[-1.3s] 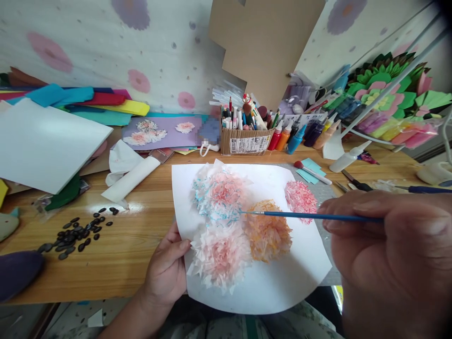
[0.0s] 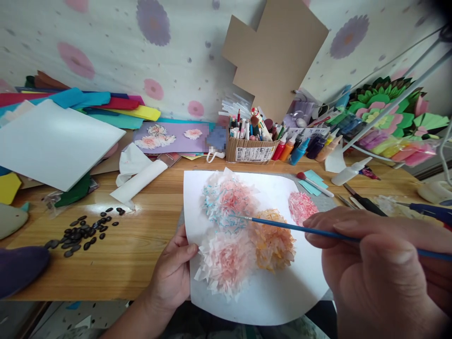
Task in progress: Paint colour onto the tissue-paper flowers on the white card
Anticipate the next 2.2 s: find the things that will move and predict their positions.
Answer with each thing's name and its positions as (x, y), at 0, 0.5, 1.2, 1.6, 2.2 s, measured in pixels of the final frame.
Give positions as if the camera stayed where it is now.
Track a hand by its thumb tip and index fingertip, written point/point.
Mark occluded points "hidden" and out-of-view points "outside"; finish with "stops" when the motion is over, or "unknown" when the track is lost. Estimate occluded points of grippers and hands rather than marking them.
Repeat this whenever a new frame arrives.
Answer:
blue paintbrush: (339, 236) (353, 232) (374, 249) (368, 249) (358, 247)
left hand: (204, 250)/(202, 226) (201, 246)/(201, 223) (202, 248)/(194, 235) (201, 247)/(191, 238) (204, 248)/(195, 237)
right hand: (351, 232)/(326, 232) (406, 229)/(376, 234) (362, 247)/(353, 240) (354, 244)/(341, 235) (352, 243)/(341, 236)

